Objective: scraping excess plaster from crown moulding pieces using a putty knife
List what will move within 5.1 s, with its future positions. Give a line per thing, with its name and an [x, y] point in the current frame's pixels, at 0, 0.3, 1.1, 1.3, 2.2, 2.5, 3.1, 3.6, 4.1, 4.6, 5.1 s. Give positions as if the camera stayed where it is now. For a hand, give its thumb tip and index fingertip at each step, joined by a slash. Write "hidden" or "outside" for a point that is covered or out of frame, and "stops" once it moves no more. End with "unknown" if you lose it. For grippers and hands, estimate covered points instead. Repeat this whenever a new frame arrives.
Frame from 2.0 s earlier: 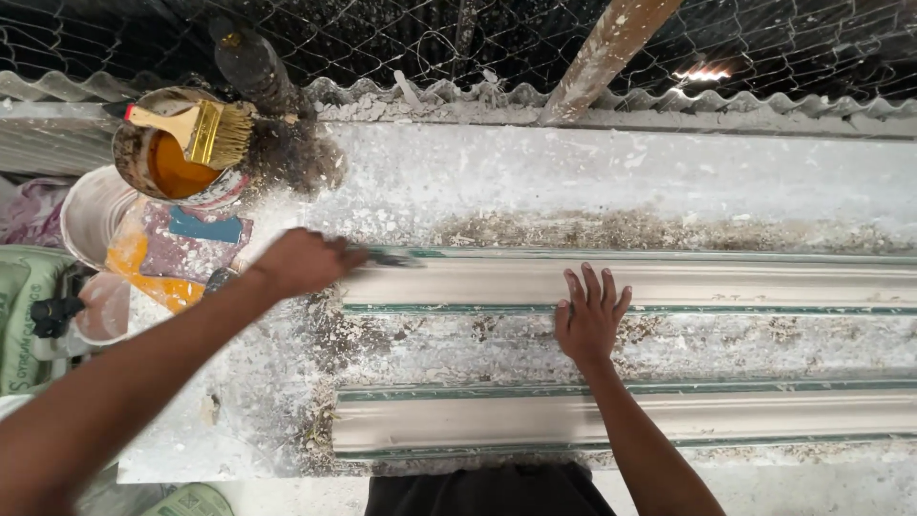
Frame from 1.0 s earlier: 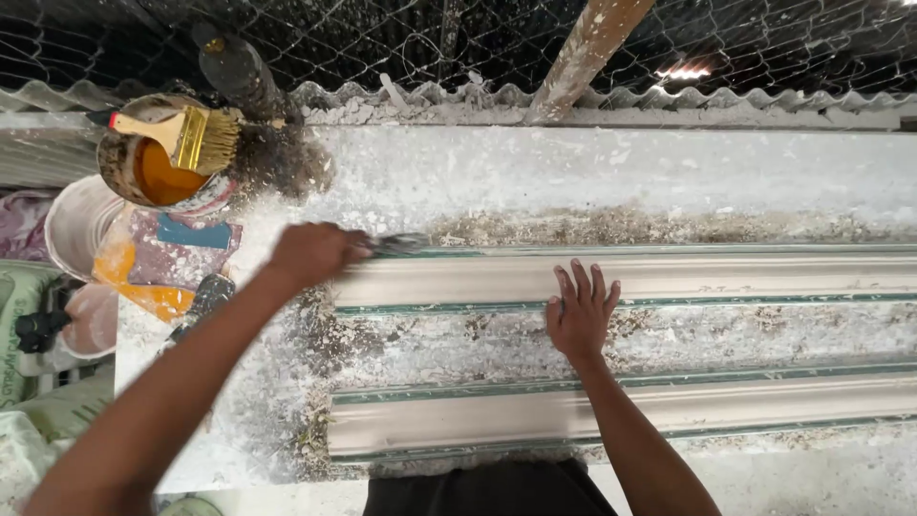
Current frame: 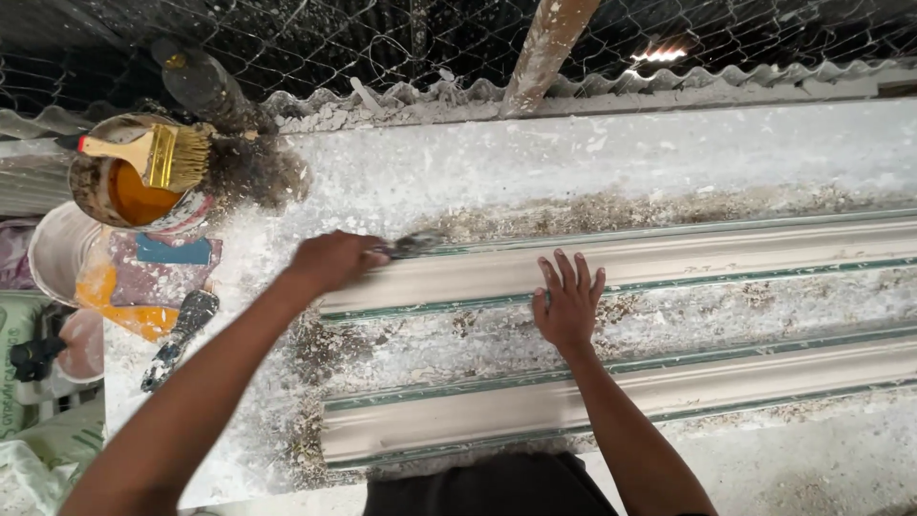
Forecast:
metal putty knife: [401, 248] [482, 239] [427, 261] [501, 254] [530, 247] [496, 246] [449, 235] [530, 229] [578, 231] [511, 247] [546, 249]
left hand: [380, 261]/[383, 253] [467, 250]/[463, 244] [390, 265]/[409, 261] [463, 254]/[481, 248] [491, 245]/[509, 240] [473, 257]/[476, 244] [438, 248]/[423, 238] [517, 235]/[503, 230] [569, 243]/[554, 239] [498, 257]/[477, 253] [511, 254]/[520, 255]
right hand: [540, 288]/[541, 259] [541, 290]/[540, 260] [542, 290]/[544, 261] [541, 291]/[552, 260] [669, 279]/[685, 251] stops

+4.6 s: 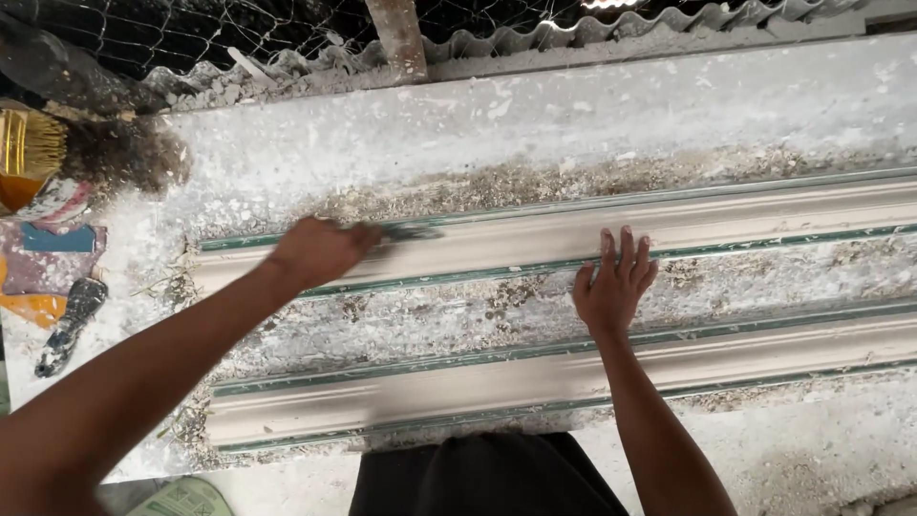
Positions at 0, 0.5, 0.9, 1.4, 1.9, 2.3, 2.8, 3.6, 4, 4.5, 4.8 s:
metal putty knife: [397, 234] [439, 234] [415, 235] [430, 229] [483, 225] [474, 222] [371, 218] [480, 207] [482, 229] [507, 220] [563, 219]
left hand: [376, 246]/[364, 242] [394, 241]/[413, 242] [365, 242]/[389, 236] [385, 233]/[395, 240] [446, 229]/[457, 234] [431, 224]/[437, 231] [343, 228]/[342, 220] [462, 216]/[459, 214] [441, 243]/[456, 233] [468, 219]/[481, 220] [527, 221]/[541, 217]

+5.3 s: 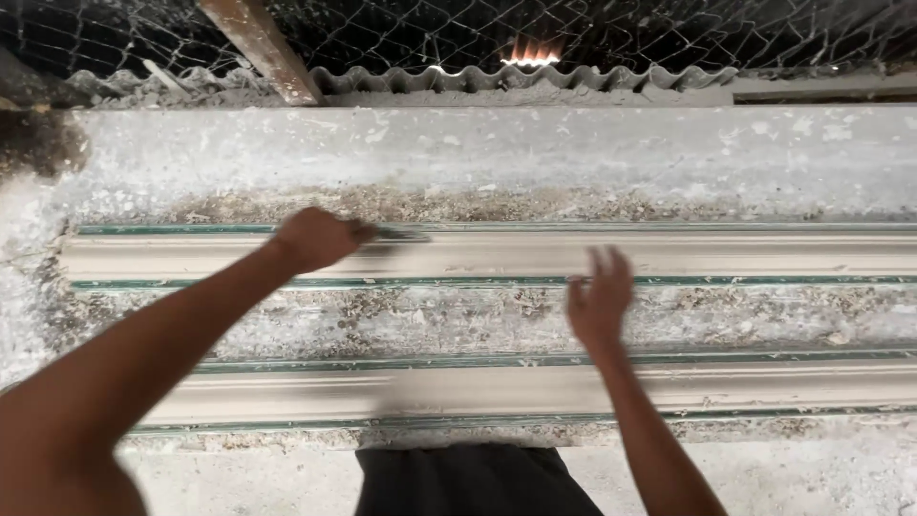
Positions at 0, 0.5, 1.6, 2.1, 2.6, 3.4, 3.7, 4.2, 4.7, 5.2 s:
metal putty knife: [387, 234] [422, 241] [407, 225] [497, 222] [477, 238] [472, 238] [508, 234] [558, 233] [483, 217] [514, 220]
left hand: [346, 243]/[364, 235] [376, 237]/[398, 239] [389, 234]/[387, 225] [478, 223]/[477, 217] [439, 240]/[444, 245] [437, 234]/[445, 236] [467, 229]/[464, 237] [536, 234]/[525, 237] [466, 218]/[454, 212] [500, 223]/[486, 223]
right hand: [578, 277]/[589, 247] [614, 290]/[643, 265] [615, 284]/[640, 259] [611, 284]/[638, 259] [603, 281]/[640, 257] [605, 282]/[638, 257] [609, 282]/[640, 257] [603, 285]/[637, 260] stops

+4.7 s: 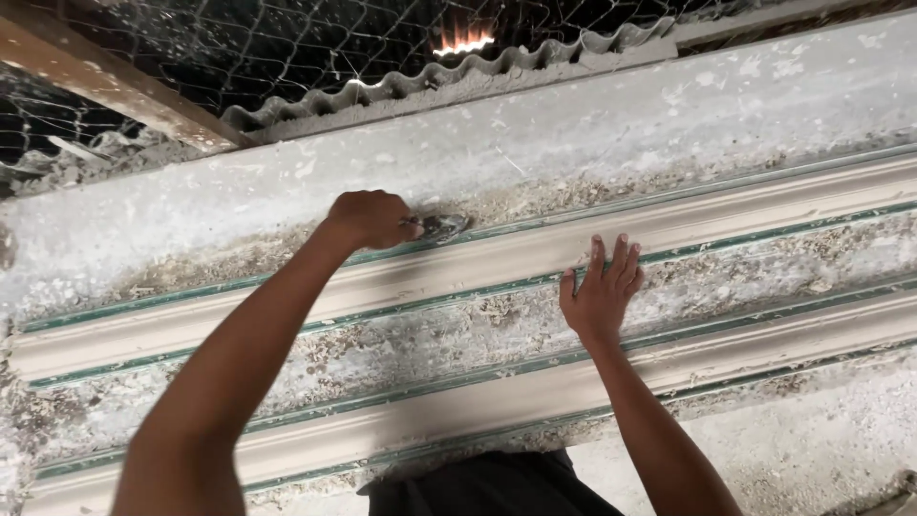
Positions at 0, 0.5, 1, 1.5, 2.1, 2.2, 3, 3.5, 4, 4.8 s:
metal putty knife: [433, 226] [464, 224] [436, 236] [521, 238] [530, 226] [479, 233] [565, 225] [611, 210] [446, 243] [484, 251]
left hand: [414, 233]/[404, 227] [447, 231]/[438, 231] [415, 251]/[421, 239] [482, 247]/[495, 239] [492, 231]/[495, 231] [442, 239]/[457, 237] [552, 238]/[541, 229] [596, 220]/[585, 217] [425, 259]/[416, 247] [437, 269]/[458, 251]
right hand: [569, 270]/[597, 237] [569, 271]/[599, 239] [568, 269]/[596, 236] [566, 276]/[594, 243] [549, 274]/[584, 241] [546, 274]/[584, 240] [723, 246]/[746, 217] [723, 247]/[749, 215] [719, 245]/[743, 211] [707, 248]/[733, 214]

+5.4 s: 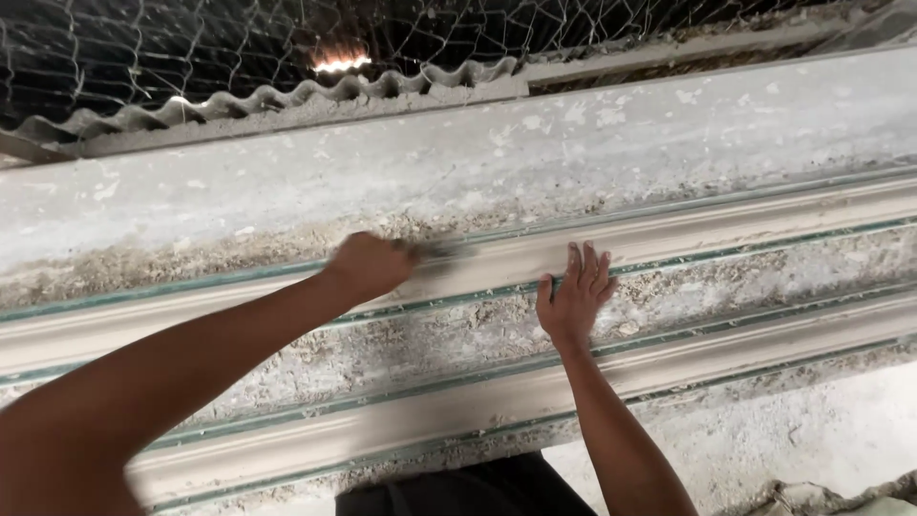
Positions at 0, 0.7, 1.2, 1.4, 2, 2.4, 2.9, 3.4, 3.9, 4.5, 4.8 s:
metal putty knife: [431, 251] [480, 245] [474, 238] [485, 242] [461, 242] [425, 254] [506, 236] [580, 235] [568, 240] [604, 234] [500, 231]
left hand: [389, 262]/[402, 254] [441, 255]/[456, 247] [440, 246]/[449, 241] [454, 253]/[466, 244] [444, 250]/[440, 241] [407, 268]/[400, 260] [490, 247]/[482, 241] [567, 249]/[560, 238] [534, 251]/[544, 243] [563, 243]/[562, 246] [483, 243]/[470, 236]
right hand: [545, 274]/[572, 246] [544, 274]/[568, 246] [549, 276]/[569, 247] [597, 295]/[594, 269] [684, 267]/[697, 243] [690, 265]/[708, 243] [687, 263]/[703, 242] [681, 262]/[703, 240] [689, 255]/[705, 235] stops

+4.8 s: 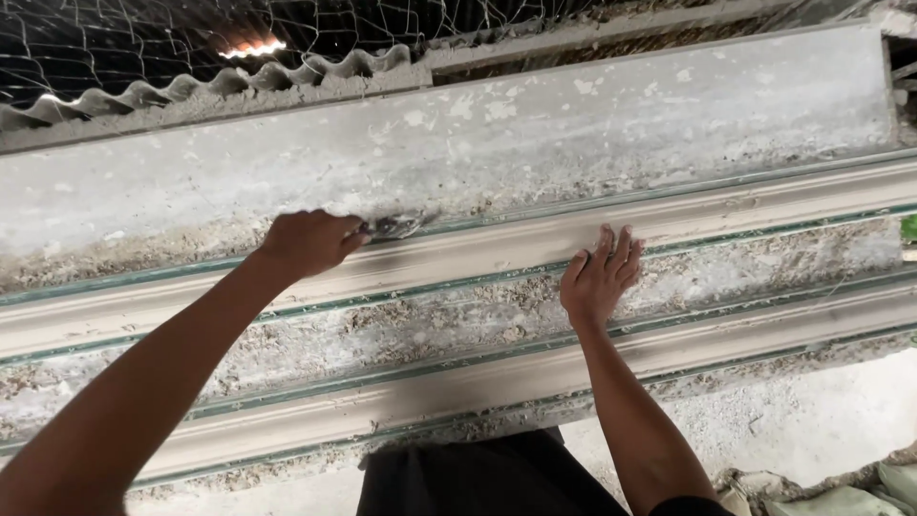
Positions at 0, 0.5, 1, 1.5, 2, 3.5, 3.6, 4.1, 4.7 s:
metal putty knife: [383, 228] [381, 230] [412, 224] [469, 220] [481, 229] [511, 224] [535, 222] [541, 221] [542, 234]
left hand: [358, 241]/[353, 233] [354, 241]/[352, 231] [391, 238]/[384, 232] [434, 236]/[457, 218] [440, 244]/[456, 234] [499, 238]/[485, 227] [518, 235]/[508, 224] [528, 233]/[515, 225] [508, 248]/[518, 232]
right hand: [586, 250]/[605, 227] [580, 253]/[602, 229] [582, 251]/[602, 228] [580, 248]/[601, 225] [575, 249]/[596, 226] [764, 239]/[787, 217] [762, 240]/[786, 218] [767, 237]/[789, 215] [767, 235]/[790, 215]

